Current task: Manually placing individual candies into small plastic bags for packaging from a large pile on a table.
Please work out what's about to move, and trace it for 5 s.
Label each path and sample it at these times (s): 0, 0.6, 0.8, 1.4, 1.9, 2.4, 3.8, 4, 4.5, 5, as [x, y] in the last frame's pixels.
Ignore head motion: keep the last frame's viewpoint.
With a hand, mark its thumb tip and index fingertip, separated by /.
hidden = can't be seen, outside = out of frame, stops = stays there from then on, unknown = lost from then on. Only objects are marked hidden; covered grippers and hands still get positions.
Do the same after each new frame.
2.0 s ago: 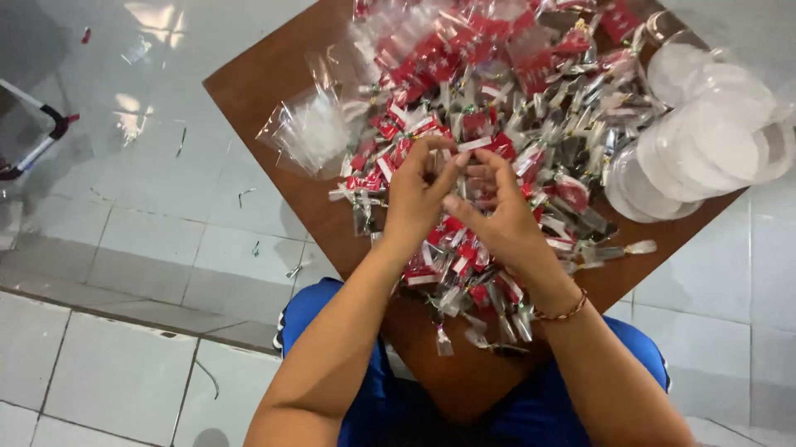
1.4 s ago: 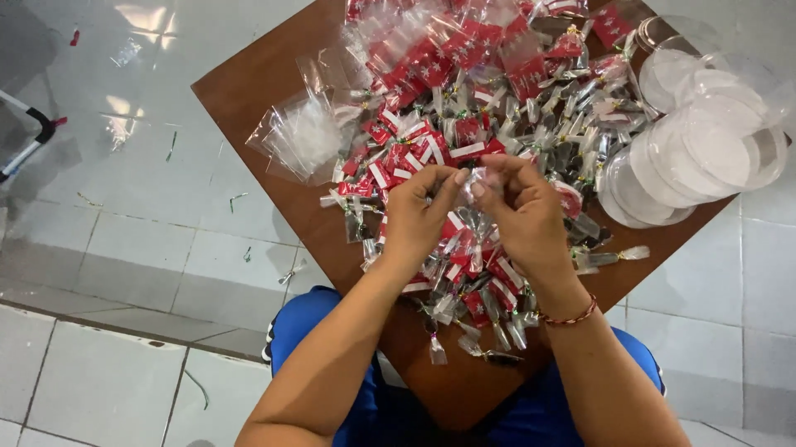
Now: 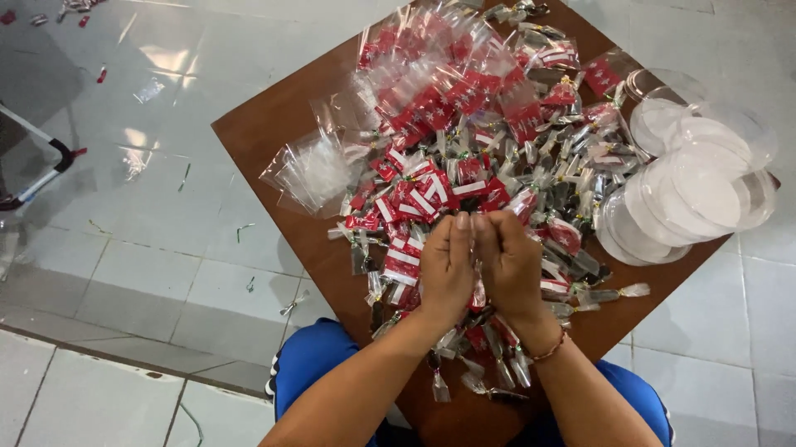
small clear plastic bag: [474, 252] [478, 250] [467, 237] [474, 238] [475, 246] [484, 235] [476, 247] [482, 237] stops
left hand: [460, 212]/[473, 248] [471, 218]/[480, 236] [462, 215]/[469, 238] [432, 211]/[464, 240] [473, 220]/[475, 227] [479, 226]/[486, 246] [475, 222]/[468, 235] [473, 214]/[466, 217] [480, 239]/[484, 234] [477, 237]/[482, 229]
right hand: [478, 223]/[474, 229] [485, 219]/[479, 229] [462, 241]/[467, 249] [494, 212]/[485, 231] [477, 222]/[477, 230] [491, 215]/[488, 230] [479, 230]/[477, 235] [494, 222]/[491, 222] stops

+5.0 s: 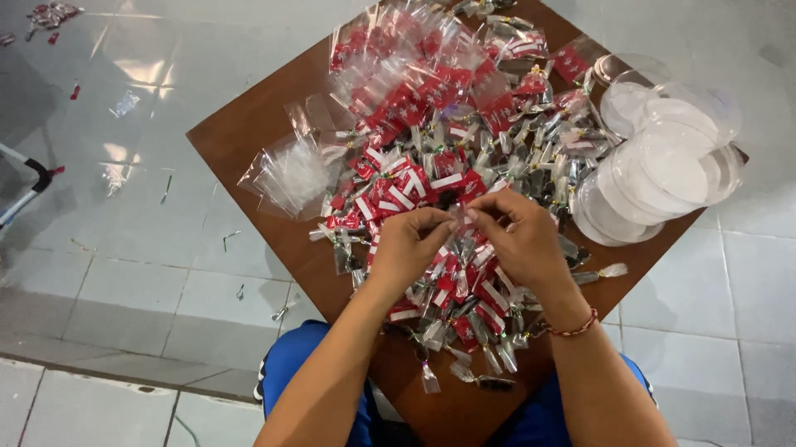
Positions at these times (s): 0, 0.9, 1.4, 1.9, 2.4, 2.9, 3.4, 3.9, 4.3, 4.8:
left hand: [453, 228]/[457, 221] [446, 228]/[435, 182] [452, 224]/[456, 217] [453, 222]/[461, 218] [452, 221]/[458, 207] [449, 223]/[451, 214] [445, 222]/[451, 207] [450, 225]/[455, 209] [454, 230]/[460, 212] [437, 219]/[440, 205]
right hand: [466, 211]/[467, 211] [474, 221]/[466, 219] [462, 214]/[460, 211] [464, 213]/[464, 212] [468, 208]/[468, 210] [471, 202]/[466, 194] [452, 216]/[458, 209] [455, 222]/[465, 210] [468, 221]/[462, 220] [494, 208]/[491, 202]

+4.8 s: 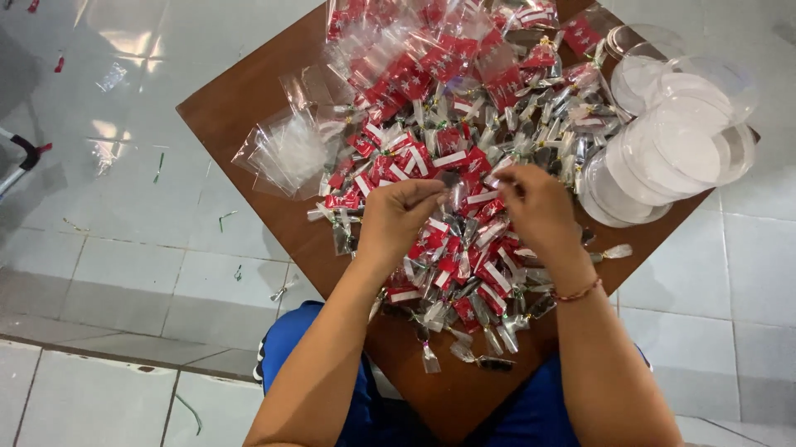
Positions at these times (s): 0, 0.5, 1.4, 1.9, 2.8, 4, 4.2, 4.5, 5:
small clear plastic bag: [456, 199] [464, 200] [470, 208] [469, 211] [471, 195] [473, 190] [462, 176] stops
red snowflake card: hidden hidden [478, 176] [465, 195] [471, 191] [465, 201] [456, 182] stops
left hand: [441, 199]/[445, 185] [448, 207]/[446, 185] [457, 219]/[458, 196] [455, 220]/[455, 197] [453, 200]/[453, 174] [460, 204]/[459, 189] [439, 185]/[437, 172] [442, 189]/[440, 175] [444, 191]/[443, 176]
right hand: [499, 190]/[496, 183] [499, 178]/[505, 176] [485, 188]/[491, 166] [479, 198]/[475, 187] [473, 215]/[479, 206] [477, 204]/[476, 203] [508, 164]/[508, 178] [451, 219]/[482, 202] [494, 191]/[484, 180]

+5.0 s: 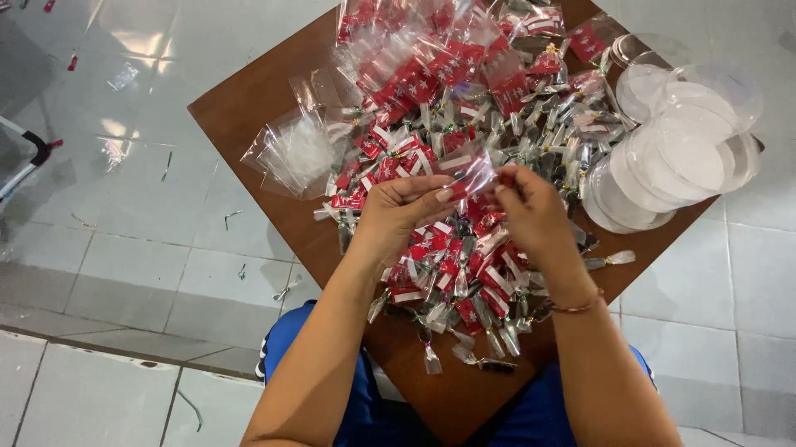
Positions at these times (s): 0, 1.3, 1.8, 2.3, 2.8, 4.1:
small clear plastic bag: [473, 176] [479, 182] [483, 192] [485, 198] [474, 215] [471, 198]
red snowflake card: [464, 186] [476, 186] [477, 192] [474, 198] [466, 215] [448, 199]
left hand: [451, 193]/[450, 178] [454, 200]/[452, 184] [462, 210]/[460, 192] [469, 216]/[470, 201] [470, 233]/[474, 218] [452, 206]/[455, 191]
right hand: [500, 195]/[490, 184] [510, 178]/[508, 169] [499, 188]/[506, 177] [486, 212]/[495, 172] [481, 230]/[484, 212] [497, 187]/[488, 187]

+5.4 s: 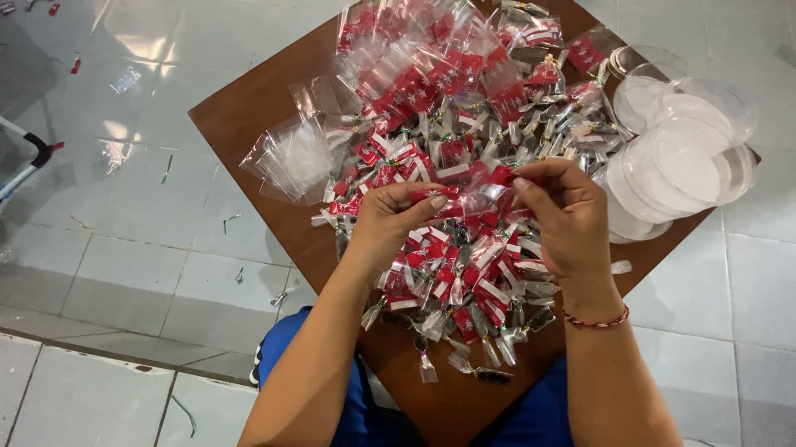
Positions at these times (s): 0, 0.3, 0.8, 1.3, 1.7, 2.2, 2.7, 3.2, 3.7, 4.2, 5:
small clear plastic bag: [475, 199] [476, 202] [479, 209] [471, 216] [477, 221] [473, 215] [474, 216] [467, 220] [475, 218] [474, 193] [468, 224]
red snowflake card: [434, 195] [443, 203] [469, 208] [468, 214] [468, 218] [465, 205] [461, 208] [452, 215] [459, 222] [466, 204] [467, 233]
left hand: [445, 203]/[442, 187] [451, 206]/[450, 191] [461, 218]/[462, 188] [464, 224]/[468, 198] [475, 228]/[478, 210] [460, 216]/[464, 211] [469, 219]/[472, 212] [479, 228]/[480, 216] [469, 217]/[470, 203] [478, 219]/[469, 179] [456, 220]/[460, 207]
right hand: [517, 184]/[521, 174] [506, 186]/[511, 176] [494, 197]/[508, 183] [486, 207]/[487, 190] [483, 216]/[491, 201] [484, 207]/[484, 195] [478, 215]/[481, 201] [475, 218]/[482, 213] [485, 199]/[484, 184] [485, 206]/[484, 196] [487, 213]/[475, 206]

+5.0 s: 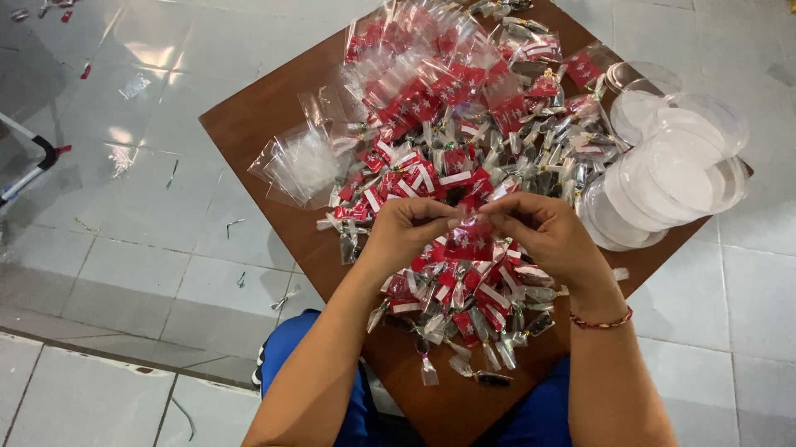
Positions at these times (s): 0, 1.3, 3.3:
small clear plastic bag: [470, 228] [469, 235] [424, 187]
red snowflake card: [469, 237] [468, 243] [426, 191]
left hand: [459, 224]/[463, 212] [454, 225]/[459, 212] [397, 178]/[396, 169]
right hand: [489, 217]/[477, 211] [494, 224]/[482, 201] outside

